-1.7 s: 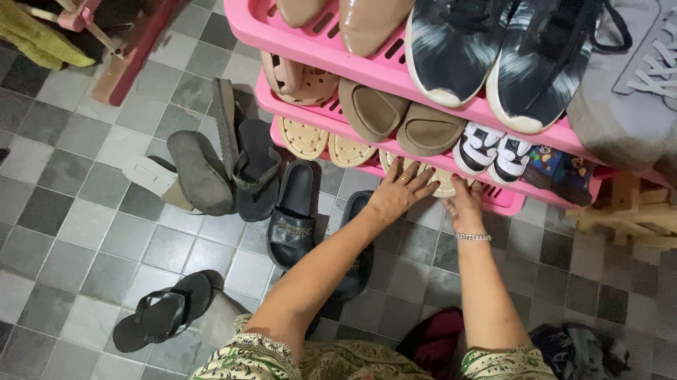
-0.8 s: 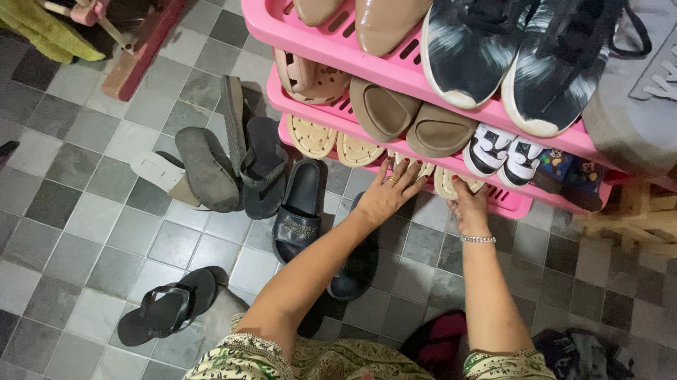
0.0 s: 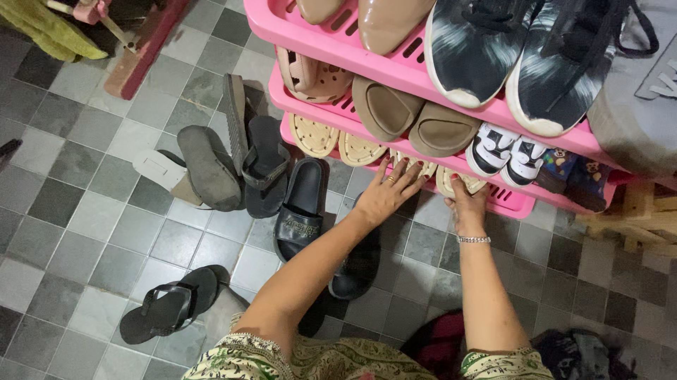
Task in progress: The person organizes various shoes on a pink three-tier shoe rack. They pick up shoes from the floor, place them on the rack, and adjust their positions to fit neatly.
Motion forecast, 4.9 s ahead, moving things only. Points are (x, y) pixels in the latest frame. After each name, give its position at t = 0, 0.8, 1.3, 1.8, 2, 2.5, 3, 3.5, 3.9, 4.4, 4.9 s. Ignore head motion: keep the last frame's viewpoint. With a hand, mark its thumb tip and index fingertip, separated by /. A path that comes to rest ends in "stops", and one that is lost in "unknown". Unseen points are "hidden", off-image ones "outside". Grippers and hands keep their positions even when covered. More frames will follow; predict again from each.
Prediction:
black slide sandal: (300, 210) (300, 210) (300, 210) (300, 210) (294, 204) (318, 203) (363, 224) (379, 220) (372, 224) stops
black slide sandal: (358, 256) (358, 256) (358, 256) (358, 256) (358, 256) (358, 256) (358, 256) (358, 256) (358, 256) (424, 269) (488, 257)
left hand: (405, 194)/(424, 175) (382, 203)/(404, 184) (284, 193)/(289, 180) (300, 251)/(297, 246) (292, 257)/(271, 245) (296, 246)/(288, 215) (347, 265)/(336, 235) (396, 236)/(397, 217) (436, 193)/(463, 176) (431, 192)/(454, 176) (434, 190)/(455, 176)
right hand: (455, 177)/(470, 174) (465, 179)/(468, 173) (460, 186)/(469, 169) (456, 181)/(460, 165) (461, 181)/(465, 166) (466, 189)/(467, 177) (460, 189)/(460, 178) (465, 191)/(465, 178) (464, 206)/(468, 187) (403, 284)/(407, 272) (453, 280)/(459, 270)

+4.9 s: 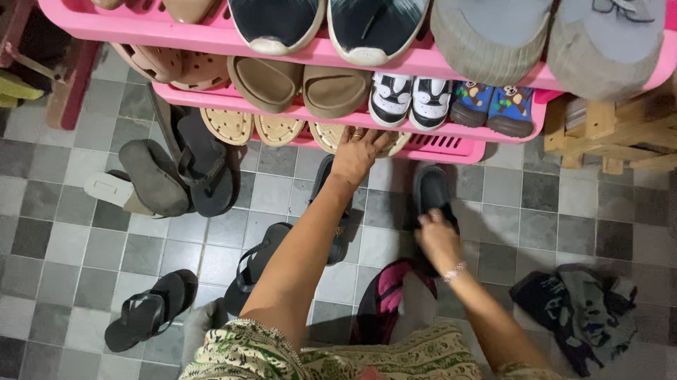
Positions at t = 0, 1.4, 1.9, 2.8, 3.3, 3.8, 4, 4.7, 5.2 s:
black slide sandal: (326, 195) (432, 163) (428, 157) stops
black slide sandal: (434, 203) (431, 235) (431, 235) (437, 228) (450, 226) (496, 196) (494, 178) (473, 160) (463, 157)
right hand: (419, 234)/(423, 223) (446, 168)/(463, 157) (428, 163)/(447, 153) (434, 252)/(449, 239) (462, 253)/(464, 246) (502, 217)/(519, 211) (493, 189)/(518, 184) (468, 159)/(481, 160) (460, 150)/(481, 146)

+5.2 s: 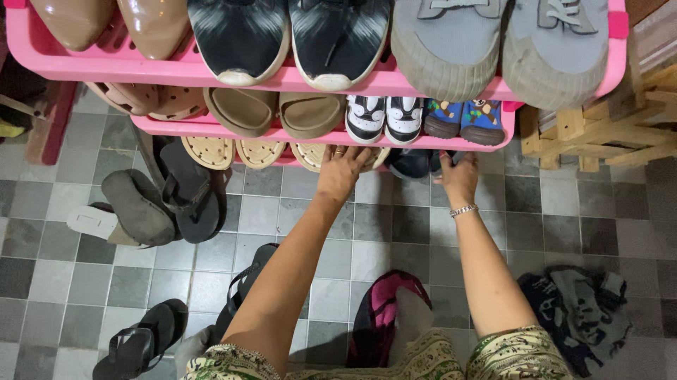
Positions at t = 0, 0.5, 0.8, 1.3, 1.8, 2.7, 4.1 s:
black slide sandal: (444, 161) (442, 146) stops
thin black flip-flop: (140, 342) (140, 342) (140, 342) (140, 342) (140, 342) (163, 329) (272, 232)
thin black flip-flop: (246, 287) (246, 287) (246, 287) (246, 287) (252, 302) (263, 247) (314, 211)
dark platform flip-flop: (190, 191) (190, 191) (190, 191) (190, 191) (190, 191) (190, 191) (192, 165)
left hand: (357, 164)/(369, 147) (349, 176)/(366, 147) (304, 231)/(311, 200) (227, 266)/(224, 243) (145, 310)/(140, 298) (193, 313)/(174, 296) (218, 200)/(217, 194)
right hand: (442, 154)/(462, 149) (429, 180)/(445, 171) (377, 213)/(390, 179) (317, 238)/(311, 210) (258, 276)/(259, 269) (273, 275)/(270, 263) (275, 250)/(275, 239)

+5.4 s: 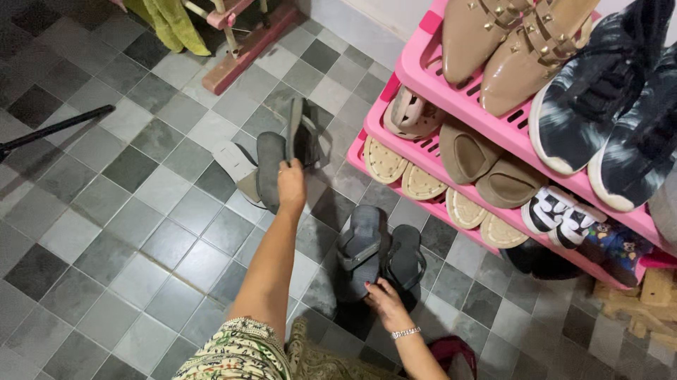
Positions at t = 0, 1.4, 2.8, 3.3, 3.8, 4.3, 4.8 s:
dark platform flip-flop: (299, 132) (366, 178) (386, 164) (383, 165) (385, 161) stops
left hand: (300, 170)/(297, 163) (334, 193)/(337, 174) (386, 156)/(359, 146) (367, 166)/(361, 157) (373, 163)/(359, 152) (392, 152)/(358, 149) (370, 159)/(360, 144)

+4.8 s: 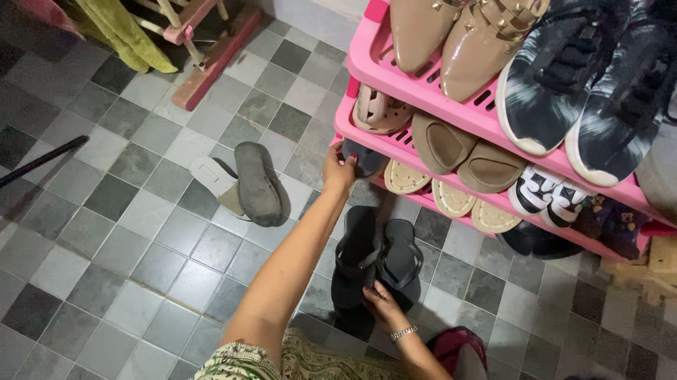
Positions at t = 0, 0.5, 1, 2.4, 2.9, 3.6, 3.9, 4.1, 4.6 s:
dark platform flip-flop: (358, 251) (389, 240) (406, 211) (407, 179) stops
white slide with beige strap: (258, 184) (258, 184) (258, 184) (258, 184) (258, 184) (258, 184) (258, 184) (261, 185) (274, 183)
left hand: (354, 158)/(343, 145) (346, 160)/(332, 150) (402, 231)/(374, 200) (397, 199)/(383, 194) (399, 194)/(386, 172) (344, 202)/(335, 184) (288, 203)/(271, 192) (269, 211)/(253, 219) (297, 205)/(280, 219)
right hand: (364, 288)/(362, 277) (402, 277)/(398, 264) (408, 252)/(407, 241) (423, 186)/(427, 178) (415, 192)/(417, 193) (422, 180)/(430, 178) (416, 216)/(420, 212) (395, 249)/(392, 246) (332, 260)/(328, 257)

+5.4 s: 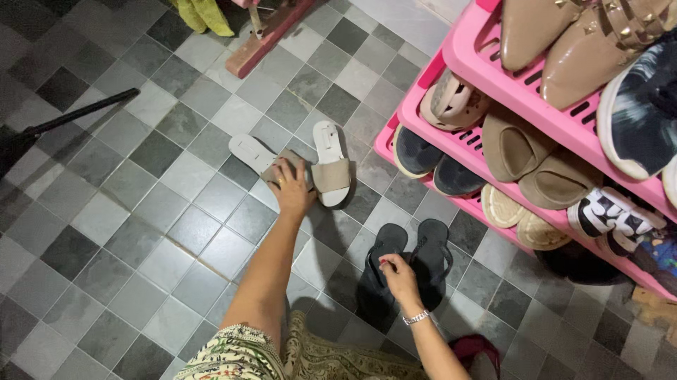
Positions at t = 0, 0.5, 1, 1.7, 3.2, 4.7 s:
white slide with beige strap: (269, 164) (287, 181) (295, 186) (307, 195) (516, 221) (520, 214)
white slide with beige strap: (331, 164) (331, 164) (349, 175) (395, 223) (588, 299) (545, 238)
left hand: (315, 193)/(298, 161) (288, 215)/(297, 196) (302, 208)/(268, 205) (306, 212)/(287, 203) (476, 217)/(460, 205) (482, 207)/(471, 193)
right hand: (384, 262)/(381, 259) (353, 213)/(354, 214) (363, 217)/(368, 215) (423, 263)/(423, 258) (555, 335)/(550, 334) (528, 238)/(527, 239)

